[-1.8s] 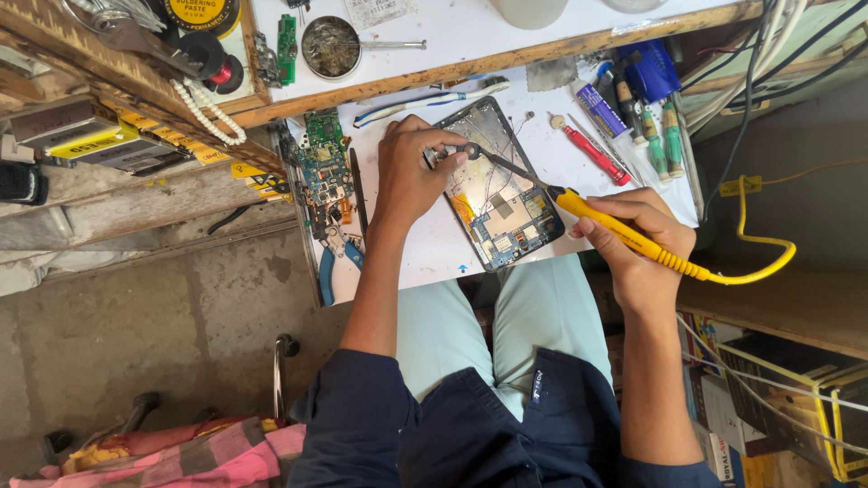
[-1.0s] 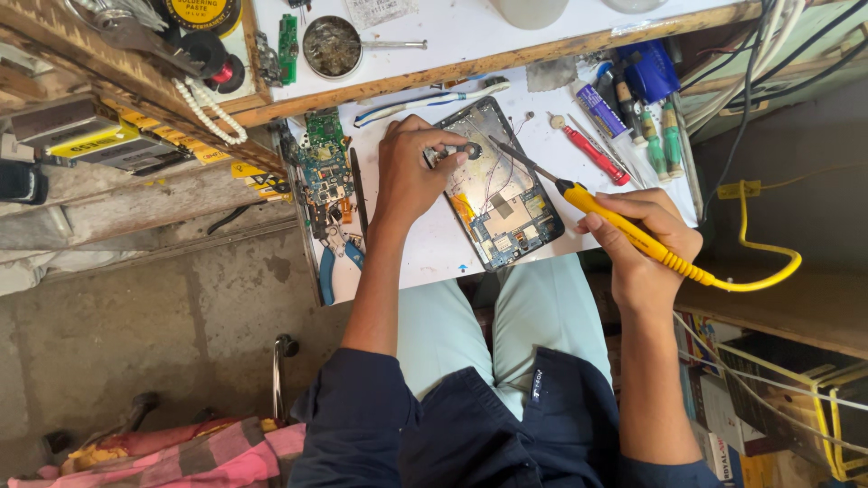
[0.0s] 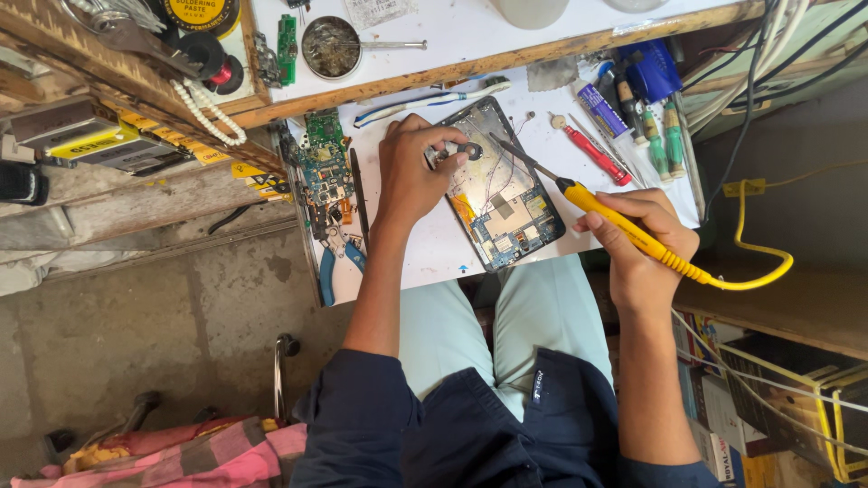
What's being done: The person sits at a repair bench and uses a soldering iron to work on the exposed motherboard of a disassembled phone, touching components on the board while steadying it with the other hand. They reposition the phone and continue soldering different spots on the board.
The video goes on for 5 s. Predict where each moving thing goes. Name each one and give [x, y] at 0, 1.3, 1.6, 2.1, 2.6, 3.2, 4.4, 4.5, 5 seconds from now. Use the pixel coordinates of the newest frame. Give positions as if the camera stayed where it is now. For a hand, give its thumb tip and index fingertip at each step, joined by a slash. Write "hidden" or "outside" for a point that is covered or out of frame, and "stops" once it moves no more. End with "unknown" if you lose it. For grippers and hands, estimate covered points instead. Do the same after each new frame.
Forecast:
yellow soldering iron: [605, 214] [593, 224] [598, 221] [605, 221] [631, 216] [632, 218] stops
right hand: [589, 217]/[598, 201] [582, 228]/[588, 211] [586, 228]/[595, 211] [596, 228]/[604, 209] [643, 223]/[644, 207] [649, 226]/[650, 208] [654, 232]/[652, 215] stops

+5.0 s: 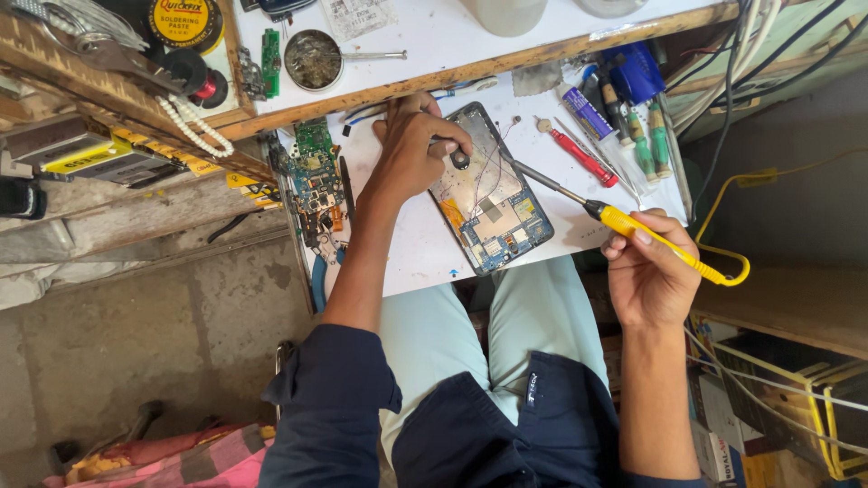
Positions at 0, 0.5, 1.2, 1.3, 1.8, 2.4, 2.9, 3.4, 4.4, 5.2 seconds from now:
yellow soldering iron: [624, 225] [622, 227] [628, 227] [631, 227] [623, 228] [626, 228] [619, 227] [602, 224] [584, 225] [582, 222]
left hand: [450, 154]/[467, 151] [459, 146]/[466, 129] [449, 110]/[440, 107] [432, 131]/[426, 144] [454, 178]/[453, 176] [455, 169]/[447, 166] stops
right hand: [644, 235]/[641, 216] [643, 235]/[641, 219] [649, 238]/[646, 219] [653, 238]/[650, 220] [644, 236]/[641, 220] [645, 235]/[644, 220] [634, 233]/[633, 218] [600, 231]/[607, 212] [574, 237]/[582, 212] [575, 233]/[582, 210]

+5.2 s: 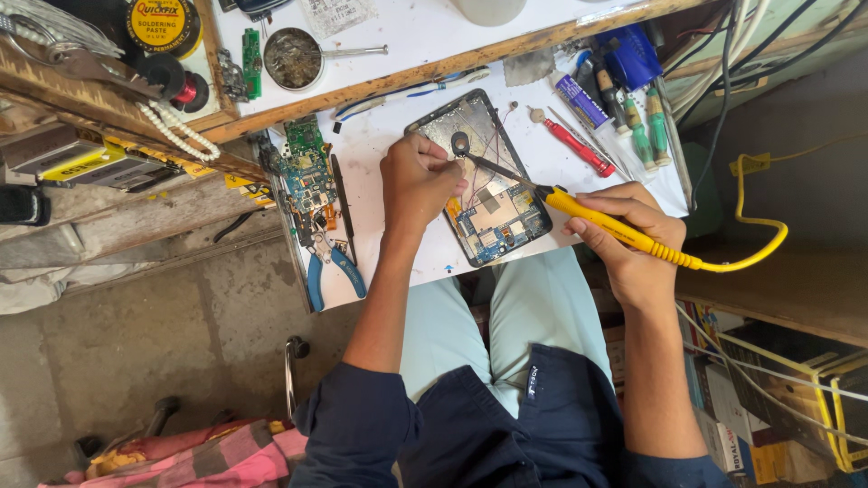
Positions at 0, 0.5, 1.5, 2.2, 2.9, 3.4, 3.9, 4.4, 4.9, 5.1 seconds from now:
yellow soldering iron: [580, 213] [582, 213] [608, 190] [640, 169] [601, 174] [603, 172] [604, 171] [605, 173] stops
right hand: [573, 224]/[580, 200] [572, 224]/[579, 198] [602, 199]/[622, 178] [649, 172]/[666, 153] [590, 178]/[614, 162] [593, 176]/[618, 160] [598, 177]/[623, 161] [599, 180]/[623, 164] [596, 183]/[622, 166] [593, 184]/[619, 168]

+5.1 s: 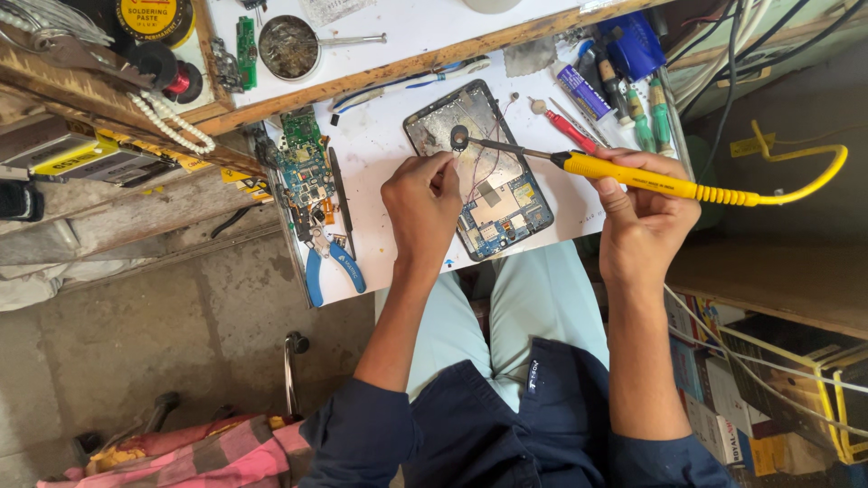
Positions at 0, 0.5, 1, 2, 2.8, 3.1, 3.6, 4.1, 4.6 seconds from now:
yellow soldering iron: [606, 171] [595, 168] [584, 166] [583, 165] [591, 163] [595, 162] [588, 164] stops
right hand: [595, 177]/[622, 160] [583, 174]/[609, 157] [574, 171]/[597, 152] [574, 171]/[596, 153] [580, 169]/[605, 152] [585, 168]/[611, 150] [577, 170]/[601, 153] stops

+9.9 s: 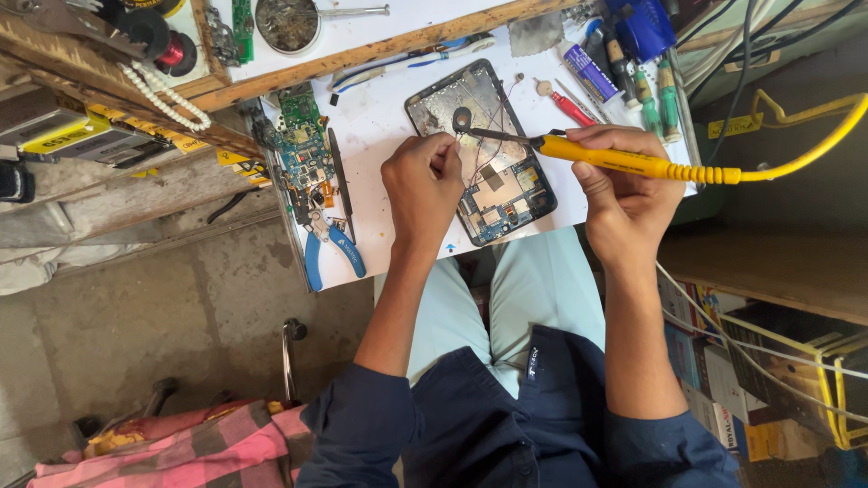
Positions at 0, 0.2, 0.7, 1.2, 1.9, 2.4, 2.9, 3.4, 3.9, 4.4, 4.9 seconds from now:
yellow soldering iron: [582, 153] [580, 155] [579, 155] [579, 156] [583, 155] [611, 146] [596, 151] [590, 153] [579, 158] stops
right hand: [568, 159]/[595, 141] [565, 160]/[592, 142] [566, 162]/[591, 142] [566, 161]/[592, 144] [570, 160]/[597, 142] [601, 150]/[633, 136] [584, 154]/[616, 139] [579, 159]/[609, 143] [568, 163]/[593, 144] stops

